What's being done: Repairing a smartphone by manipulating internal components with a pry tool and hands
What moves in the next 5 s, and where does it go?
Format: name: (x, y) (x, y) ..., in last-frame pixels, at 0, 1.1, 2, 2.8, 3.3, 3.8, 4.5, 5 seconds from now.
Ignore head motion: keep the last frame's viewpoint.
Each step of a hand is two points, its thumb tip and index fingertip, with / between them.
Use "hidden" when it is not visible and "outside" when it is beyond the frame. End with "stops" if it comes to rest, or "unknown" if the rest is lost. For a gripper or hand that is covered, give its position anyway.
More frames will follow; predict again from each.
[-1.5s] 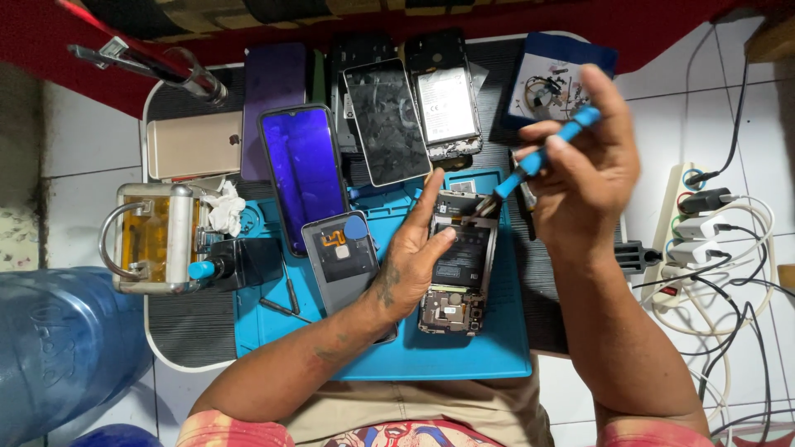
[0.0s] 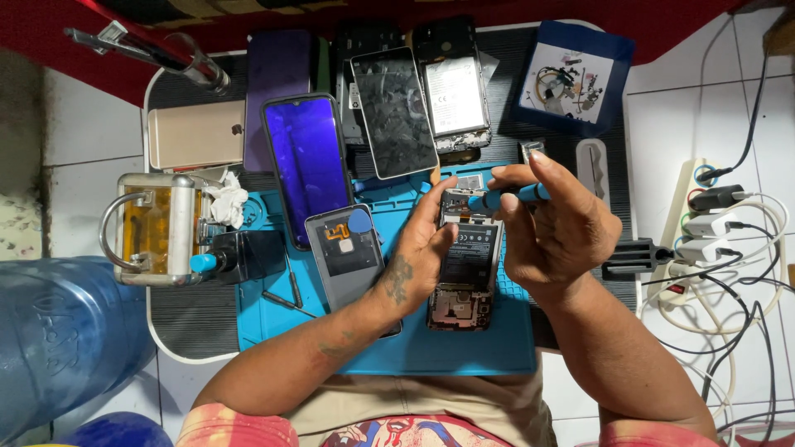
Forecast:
blue precision screwdriver: (503, 197) (482, 208) (489, 205) (489, 206) (484, 202) stops
right hand: (511, 194)/(542, 164) (486, 214)/(494, 187) (495, 210)/(479, 190) (496, 212)/(515, 169) (484, 204)/(495, 172) (483, 204)/(479, 172) (497, 199)/(514, 155) (491, 195)/(504, 155)

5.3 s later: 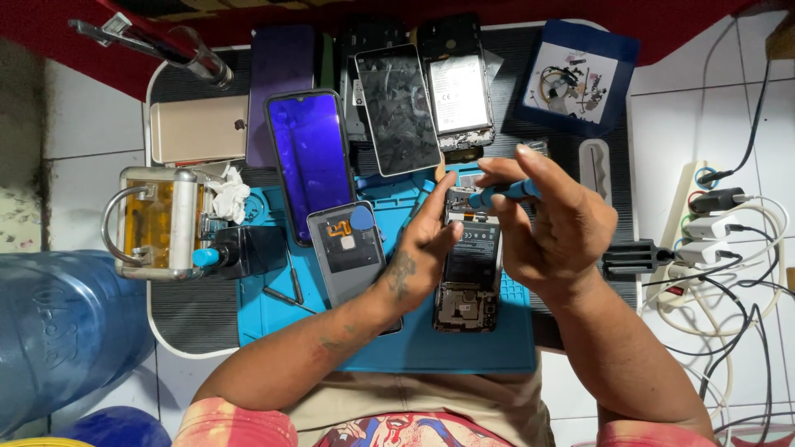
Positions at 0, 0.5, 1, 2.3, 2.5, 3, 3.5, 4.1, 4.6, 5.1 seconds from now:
blue precision screwdriver: (499, 195) (551, 156) (538, 150) (517, 176) (555, 156) (514, 191) (505, 189) (504, 188) (469, 193) (468, 198)
left hand: (455, 223)/(454, 168) (454, 225)/(470, 191) (457, 220)/(466, 230) (457, 223)/(473, 227) (464, 232)/(476, 212) (461, 219)/(458, 177) stops
right hand: (499, 194)/(521, 153) (568, 141)/(622, 74) (548, 133)/(580, 68) (534, 156)/(549, 69) (577, 143)/(632, 57) (524, 191)/(559, 152) (518, 187)/(548, 157) (516, 186)/(540, 157) (478, 201)/(465, 199) (478, 201)/(464, 195)

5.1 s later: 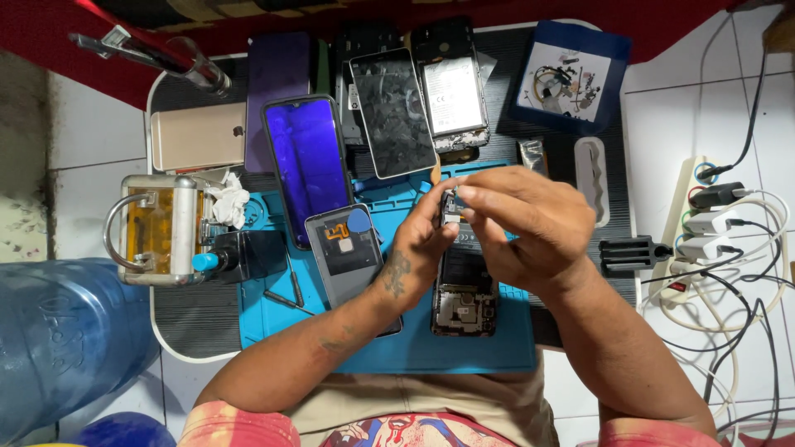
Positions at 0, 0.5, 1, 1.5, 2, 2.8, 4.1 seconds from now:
blue precision screwdriver: (460, 197) (462, 195) (465, 196) (483, 201) (478, 198) (467, 195) (480, 193)
right hand: (470, 200)/(455, 194) (474, 194)/(458, 187) (480, 203)/(464, 182) (489, 208)/(480, 178) (491, 203)/(475, 177) (472, 200)/(464, 178) (484, 194)/(476, 158)

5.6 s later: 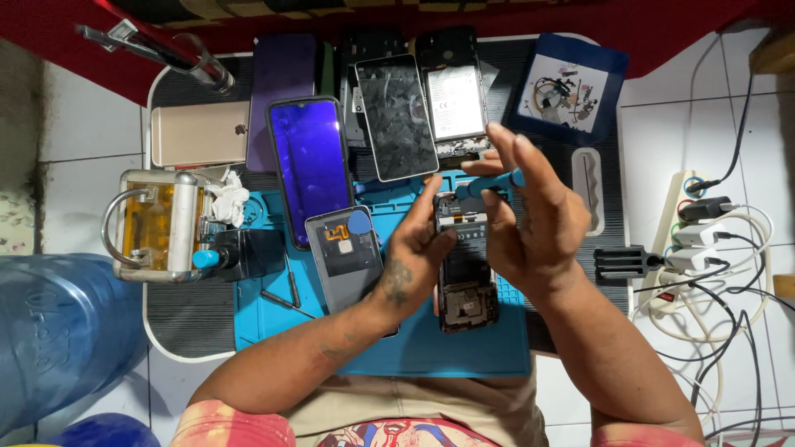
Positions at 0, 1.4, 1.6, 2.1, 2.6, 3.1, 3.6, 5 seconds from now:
blue precision screwdriver: (484, 186) (489, 214) (483, 213) (462, 218) (478, 220) (503, 215) (546, 164) (499, 189)
left hand: (455, 230)/(440, 170) (463, 235)/(443, 178) (450, 228)/(436, 173) (455, 232)/(438, 174) (445, 232)/(435, 173) (448, 232)/(437, 176) (438, 223)/(458, 196) (453, 221)/(464, 217)
right hand: (493, 192)/(516, 145) (477, 214)/(511, 173) (468, 215)/(472, 183) (461, 227)/(466, 205) (473, 215)/(477, 188) (499, 209)/(542, 166) (567, 151)/(622, 84) (504, 167)/(534, 98)

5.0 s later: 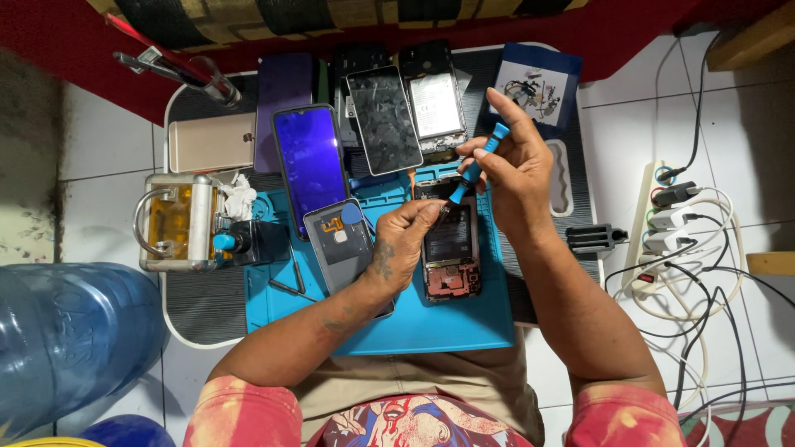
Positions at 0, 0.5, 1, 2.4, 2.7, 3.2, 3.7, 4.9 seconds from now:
blue precision screwdriver: (473, 171) (475, 171) (511, 166) (469, 179) (461, 180) (469, 180) stops
left hand: (437, 202)/(446, 199) (432, 201)/(446, 191) (431, 201)/(418, 161) (435, 203)/(431, 167) (436, 200)/(432, 167) (436, 208)/(431, 175) stops
right hand: (476, 151)/(497, 92) (480, 151)/(500, 91) (505, 160)/(543, 121) (467, 177)/(474, 142) (458, 177)/(453, 159) (469, 177)/(475, 151) stops

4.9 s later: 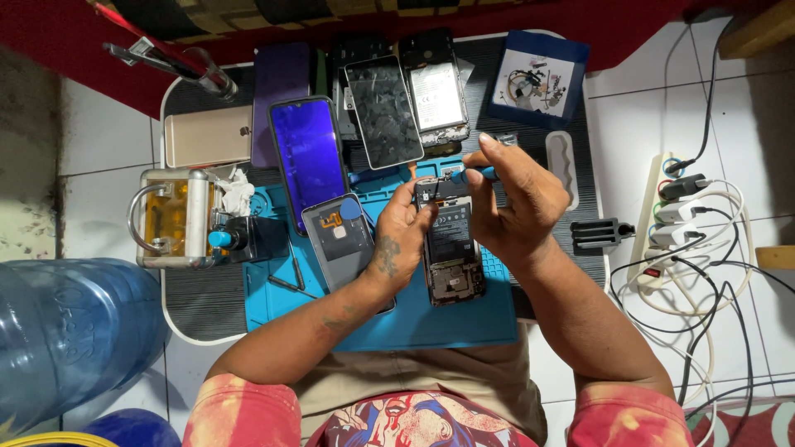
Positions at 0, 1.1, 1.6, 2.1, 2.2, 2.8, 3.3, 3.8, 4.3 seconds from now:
blue precision screwdriver: (472, 176) (465, 189) (461, 187) (458, 188) (462, 190) (458, 190) (445, 190) stops
opened smartphone with black battery: (448, 241) (439, 250) (440, 251) (441, 252) (441, 251) (441, 252) (447, 257) stops
right hand: (474, 168)/(475, 139) (467, 191)/(487, 162) (462, 187)/(474, 159) (457, 186)/(464, 161) (459, 188)/(470, 162) (457, 191)/(464, 166) (449, 191)/(443, 175) (439, 188)/(440, 166) (456, 185)/(441, 172)

